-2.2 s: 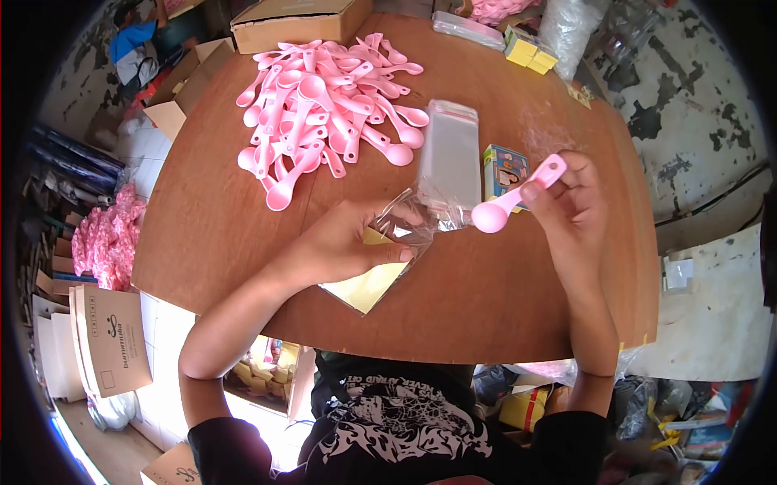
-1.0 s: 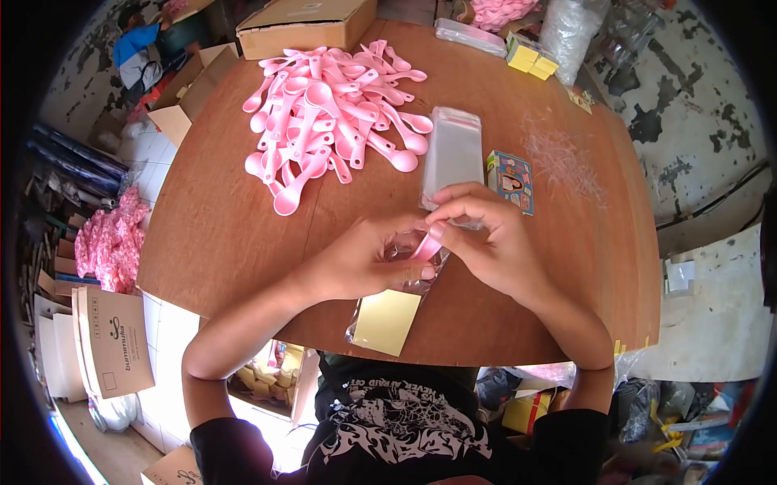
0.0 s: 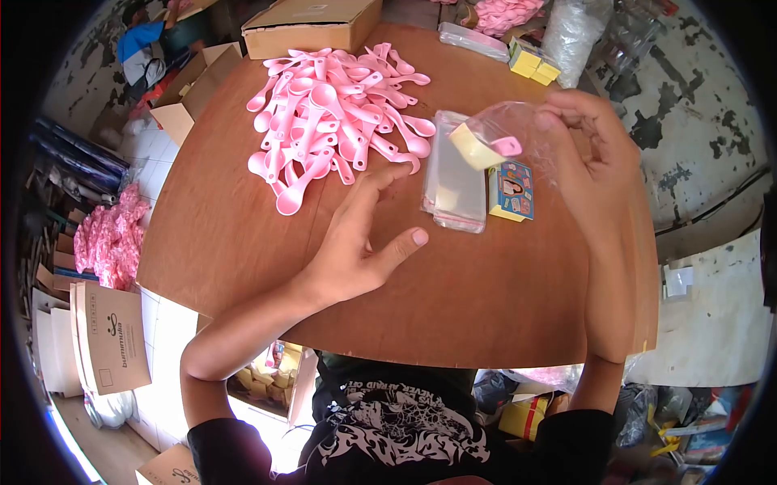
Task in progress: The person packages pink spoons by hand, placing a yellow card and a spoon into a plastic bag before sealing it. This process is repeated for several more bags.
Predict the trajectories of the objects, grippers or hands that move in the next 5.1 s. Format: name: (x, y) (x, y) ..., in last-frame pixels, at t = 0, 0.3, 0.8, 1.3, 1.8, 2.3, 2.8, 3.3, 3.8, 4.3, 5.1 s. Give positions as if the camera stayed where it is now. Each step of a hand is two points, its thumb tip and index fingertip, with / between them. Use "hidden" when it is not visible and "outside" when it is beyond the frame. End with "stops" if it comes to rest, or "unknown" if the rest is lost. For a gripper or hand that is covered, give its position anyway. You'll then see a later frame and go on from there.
clear plastic bag with yellow card: (495, 139) (449, 280) (428, 299) (418, 318) (429, 310) (422, 324) (447, 281) (440, 260) (433, 259) (432, 269) (430, 266)
pink plastic spoon: (498, 147) (461, 281) (449, 292) (440, 299) (449, 300) (443, 304) (458, 283) (452, 251) (451, 244) (449, 243) (449, 237)
left hand: (423, 236)/(404, 163) (425, 257)/(440, 204) (433, 255)/(447, 230) (430, 279)/(451, 249) (431, 281)/(456, 245) (430, 287)/(451, 258) (428, 269)/(444, 230) (424, 231)/(428, 197) (418, 230)/(421, 206) (414, 229)/(417, 219) (410, 248)/(414, 221)
right hand: (544, 114)/(545, 94) (484, 193)/(482, 169) (459, 239)/(461, 229) (462, 249)/(465, 245) (490, 248)/(491, 243) (463, 263)/(472, 263) (608, 201)/(600, 199) (512, 204)/(513, 184) (459, 233)/(449, 229) (466, 238)/(454, 233) (452, 252)/(454, 235)

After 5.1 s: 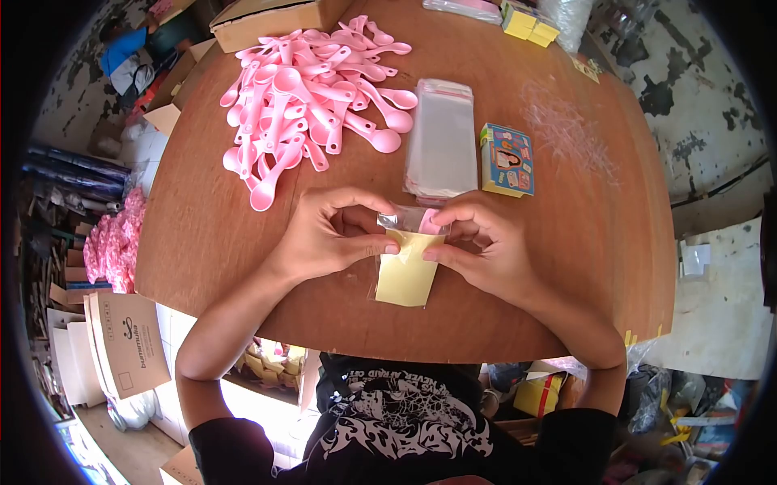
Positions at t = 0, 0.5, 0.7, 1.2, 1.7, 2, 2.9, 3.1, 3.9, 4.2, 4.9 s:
clear plastic bag with yellow card: (408, 258) (354, 398) (294, 376) hidden hidden hidden hidden hidden hidden hidden hidden
pink plastic spoon: (429, 224) (378, 395) hidden hidden hidden hidden hidden hidden hidden hidden hidden
clear plastic bag: (442, 139) (442, 139) (442, 139) (443, 144) (436, 231) (423, 240) (422, 244) (415, 251) (436, 273) (473, 285) (389, 273)
yellow card with printed front: (509, 159) (509, 159) (509, 159) (509, 159) (509, 159) (512, 160) (493, 192) (466, 217) (442, 276) (463, 287) (356, 301)
left hand: (385, 239)/(388, 207) (344, 407)/(364, 375) (293, 394)/(299, 367) (341, 411)/(355, 394) (413, 232)/(432, 206) (409, 224)/(415, 215) (419, 236)/(424, 191) (423, 244)/(430, 188) (471, 239)/(480, 202) (495, 250)/(505, 221) (403, 295)/(420, 251)
right hand: (432, 242)/(432, 222) (453, 252)/(453, 217) (458, 221)/(458, 192) (455, 189)/(459, 188) (458, 239)/(459, 237) (520, 189)/(524, 169) (550, 188)/(544, 184) (521, 197)/(521, 193) (488, 254)/(477, 235) (467, 284)/(454, 271) (385, 90)/(379, 76)

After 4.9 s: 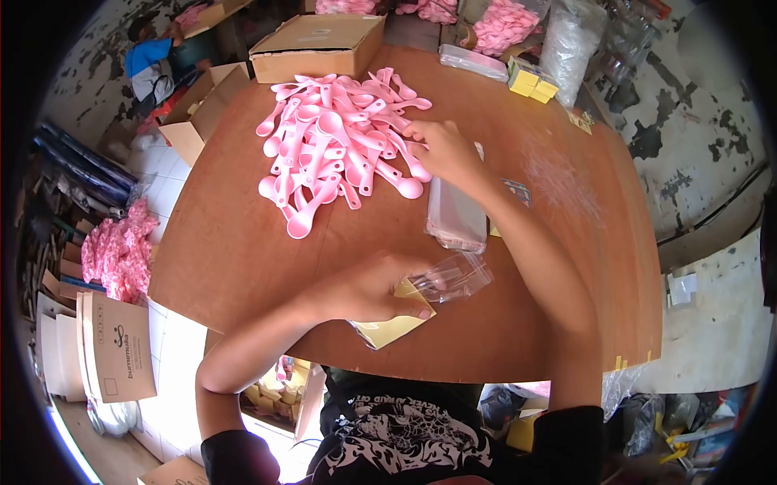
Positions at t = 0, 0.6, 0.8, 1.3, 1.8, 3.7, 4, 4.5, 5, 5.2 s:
clear plastic bag: (422, 293) (406, 277) (407, 277) (411, 269) (432, 252) (426, 279) (427, 273) (427, 275) (425, 284) (424, 283)
yellow card with printed front: (395, 315) (392, 295) (397, 294) (406, 291) (426, 268) (418, 308) (423, 302) (428, 301) (429, 293) (428, 292)
pink plastic spoon: (407, 154) (457, 129) (507, 166) (450, 212) (446, 239) (437, 272) (439, 265) (443, 264) (444, 257) (443, 257)
left hand: (430, 314)/(443, 280) (428, 284)/(431, 255) (431, 279)/(434, 251) (435, 275)/(434, 242) (437, 283)/(436, 228) (423, 243)/(430, 219) (424, 236)/(427, 213) (418, 239)/(423, 234) (411, 242)/(419, 234) (405, 241)/(418, 237)
right hand: (413, 143)/(408, 131) (459, 118)/(469, 90) (513, 150)/(532, 110) (458, 199)/(474, 159) (469, 207)/(462, 194) (582, 178)/(582, 175) (530, 205)/(531, 184) (452, 253)/(443, 248) (461, 256)/(450, 250) (461, 255)/(450, 252)

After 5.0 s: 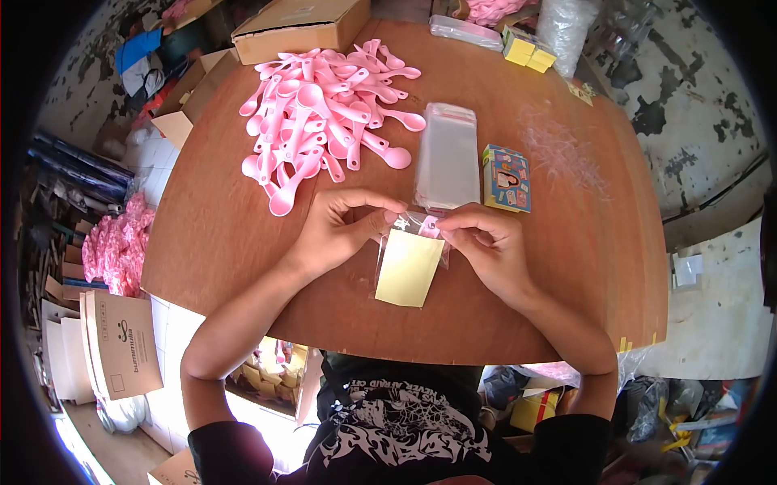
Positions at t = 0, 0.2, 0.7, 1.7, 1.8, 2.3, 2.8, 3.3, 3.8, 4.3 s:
clear plastic bag: (448, 155) (448, 155) (448, 155) (448, 155) (452, 161) (450, 165) (452, 302) (419, 255) (415, 267) (415, 291)
yellow card with printed front: (507, 177) (507, 177) (507, 177) (507, 177) (507, 177) (507, 177) (507, 177) (509, 176) (516, 183) (475, 229)
left hand: (394, 214)/(403, 205) (388, 213)/(402, 208) (397, 224)/(399, 213) (275, 350)/(271, 331) (272, 347)/(265, 326) (362, 391)/(394, 364) (449, 293)/(453, 282) (434, 219)/(436, 219) (430, 228)/(429, 230) (441, 260)/(444, 259)
right hand: (449, 227)/(437, 221) (450, 226)/(436, 223) (434, 245)/(434, 227) (460, 206)/(466, 194) (459, 207)/(464, 195) (466, 192)/(468, 192) (521, 199)/(520, 183) (521, 201)/(518, 185) (550, 182)/(546, 175) (505, 211)/(503, 202)

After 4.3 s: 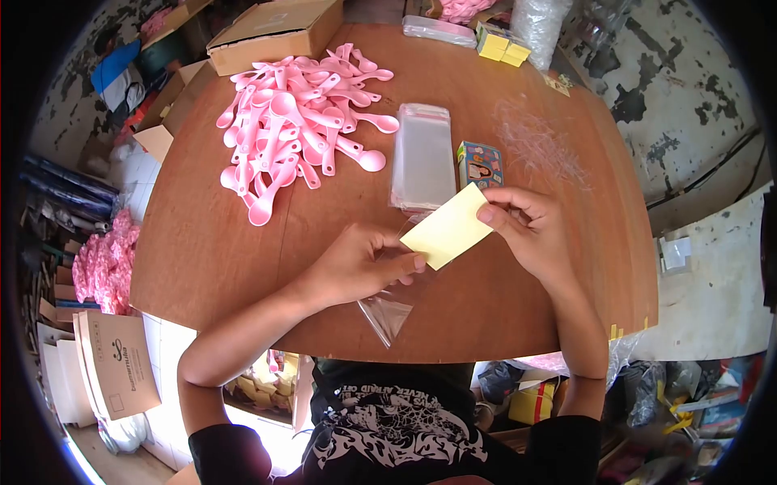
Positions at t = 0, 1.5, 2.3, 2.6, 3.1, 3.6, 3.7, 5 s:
clear plastic bag: (392, 291) (392, 281) (401, 272) (424, 284) (411, 281) (457, 176) (427, 253) (404, 323)
yellow card with printed front: (448, 227) (344, 308) (367, 302) (409, 323) (398, 325) (316, 348) (235, 364) (389, 350)
pink plastic spoon: (374, 119) (367, 118) (503, 156) (489, 189) (429, 251) (450, 177) (438, 252) (423, 309)
left hand: (418, 259)/(422, 258) (409, 293)/(417, 273) (419, 277)/(425, 251) (440, 289)/(446, 263) (415, 236)/(433, 254) (389, 220)/(383, 177) (384, 229)/(403, 194) (414, 281)/(436, 253)
right hand: (478, 207)/(477, 198) (375, 122)/(373, 115) (495, 152)/(528, 100) (496, 176)/(529, 132) (437, 215)/(431, 211) (489, 170)/(481, 162) (473, 204)/(456, 190) (445, 261)/(448, 254)

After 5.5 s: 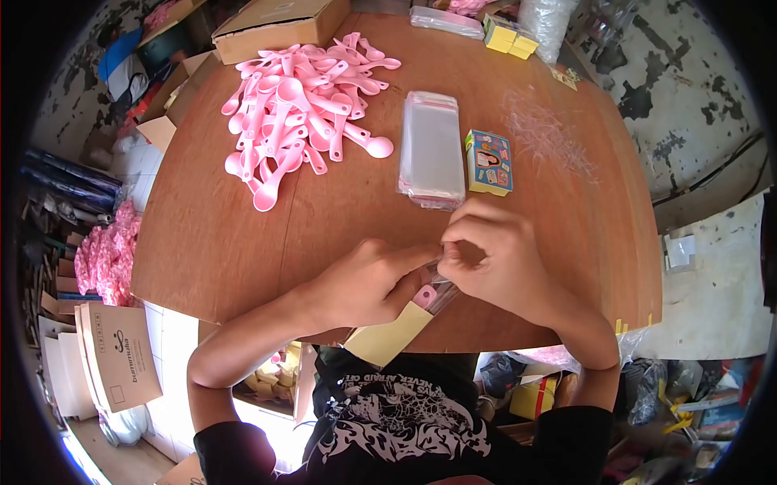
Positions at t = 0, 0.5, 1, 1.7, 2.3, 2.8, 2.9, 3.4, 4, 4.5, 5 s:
clear plastic bag: (403, 315) (426, 257) (421, 254) (423, 263) (416, 258) (292, 364) hidden hidden hidden hidden hidden
yellow card with printed front: (388, 335) (420, 286) (418, 280) (421, 274) (414, 267) hidden hidden hidden hidden hidden hidden
pink plastic spoon: (422, 298) (434, 248) (432, 239) (434, 231) (432, 226) hidden hidden hidden hidden hidden hidden
clear plastic bag: hidden hidden hidden (432, 147) (432, 147) (432, 147) (432, 147) (432, 151) (424, 282) (381, 256) (370, 278)
yellow card with printed front: (489, 160) (489, 160) (489, 160) (489, 160) (489, 160) (489, 160) (489, 160) (489, 160) (492, 161) (496, 160) (431, 223)
left hand: (414, 277)/(440, 256) (409, 218)/(425, 189) (407, 213)/(416, 183) (404, 223)/(416, 222) (411, 248)/(406, 218) (285, 358)/(302, 346) (266, 349)/(276, 331) (384, 357)/(394, 338) (426, 261)/(432, 247) (404, 214)/(406, 216) (415, 247)/(417, 246)
right hand: (455, 245)/(454, 238) (564, 139)/(556, 129) (444, 224)/(436, 216) (460, 226)/(446, 224) (448, 241)/(443, 227) (456, 195)/(456, 189) (450, 195)/(452, 188) (451, 170)/(451, 172) (500, 179)/(501, 168) (540, 156)/(534, 156) (471, 195)/(469, 192)

